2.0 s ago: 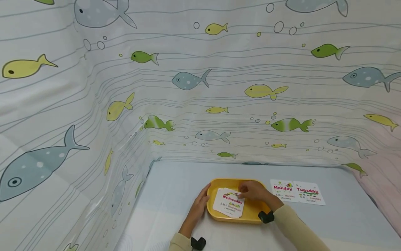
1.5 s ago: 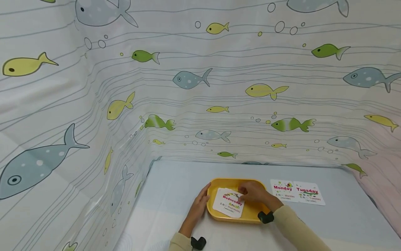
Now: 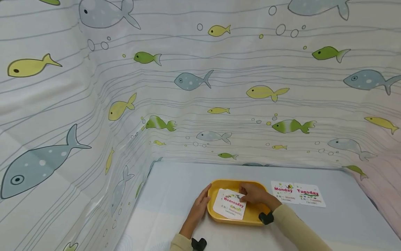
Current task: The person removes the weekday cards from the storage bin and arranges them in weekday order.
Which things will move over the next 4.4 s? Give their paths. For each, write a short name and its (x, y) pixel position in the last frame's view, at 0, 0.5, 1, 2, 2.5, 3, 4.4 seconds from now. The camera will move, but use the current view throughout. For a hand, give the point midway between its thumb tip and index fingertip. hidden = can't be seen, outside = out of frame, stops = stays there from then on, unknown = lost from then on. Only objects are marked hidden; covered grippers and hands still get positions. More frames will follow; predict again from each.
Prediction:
Wednesday flashcard: (233, 204) (236, 203) (240, 203) (260, 192) (276, 188) (298, 191) (333, 196)
right hand: (237, 198) (235, 191) (239, 194) (259, 185) (278, 182) (299, 187) (338, 192)

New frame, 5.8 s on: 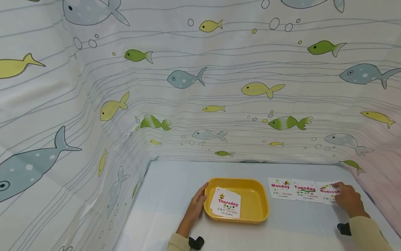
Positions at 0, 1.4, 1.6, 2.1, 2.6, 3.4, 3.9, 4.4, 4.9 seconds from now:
right hand: (336, 194) (338, 200) (340, 198) (342, 197) (320, 190) (290, 186) (277, 186) (265, 184) (255, 184)

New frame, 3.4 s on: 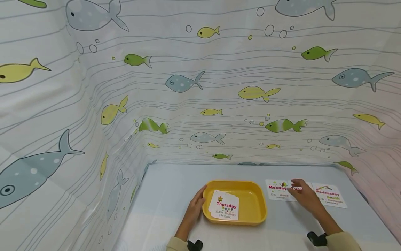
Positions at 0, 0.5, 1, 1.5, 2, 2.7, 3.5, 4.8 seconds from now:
right hand: (287, 185) (274, 186) (263, 184) (253, 185) (242, 187) (231, 188) (226, 191) (225, 199)

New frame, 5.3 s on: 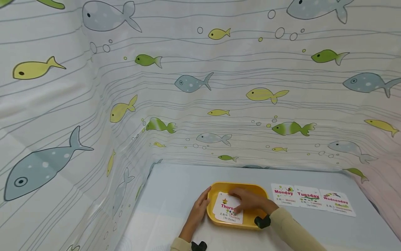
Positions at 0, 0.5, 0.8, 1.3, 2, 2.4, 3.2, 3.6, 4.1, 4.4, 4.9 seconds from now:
Thursday flashcard: (230, 208) (231, 208) (231, 209) (232, 208) (240, 203) (251, 194) (276, 191) (292, 202) (298, 223) (295, 228) (295, 228)
right hand: (227, 204) (228, 206) (228, 207) (230, 201) (238, 194) (251, 190) (277, 186) (293, 196) (296, 215) (292, 222) (289, 227)

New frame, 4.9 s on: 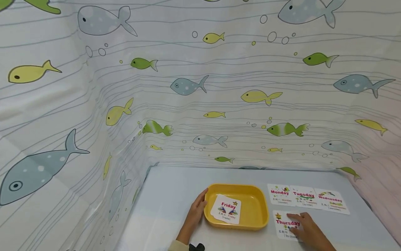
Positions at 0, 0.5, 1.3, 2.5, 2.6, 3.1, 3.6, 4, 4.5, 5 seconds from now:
right hand: (285, 226) (286, 228) (284, 217) (241, 194) (239, 193) (233, 193) (228, 194) (226, 195) (226, 195) (226, 198)

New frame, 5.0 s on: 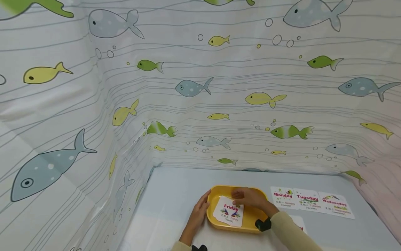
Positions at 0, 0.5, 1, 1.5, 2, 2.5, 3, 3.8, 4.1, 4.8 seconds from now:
Friday flashcard: (231, 212) (231, 212) (231, 212) (232, 211) (233, 212) (232, 211) (234, 205) (254, 198) (260, 197) (300, 210)
right hand: (229, 200) (228, 205) (227, 209) (228, 210) (230, 208) (230, 206) (229, 195) (252, 190) (260, 192) (301, 204)

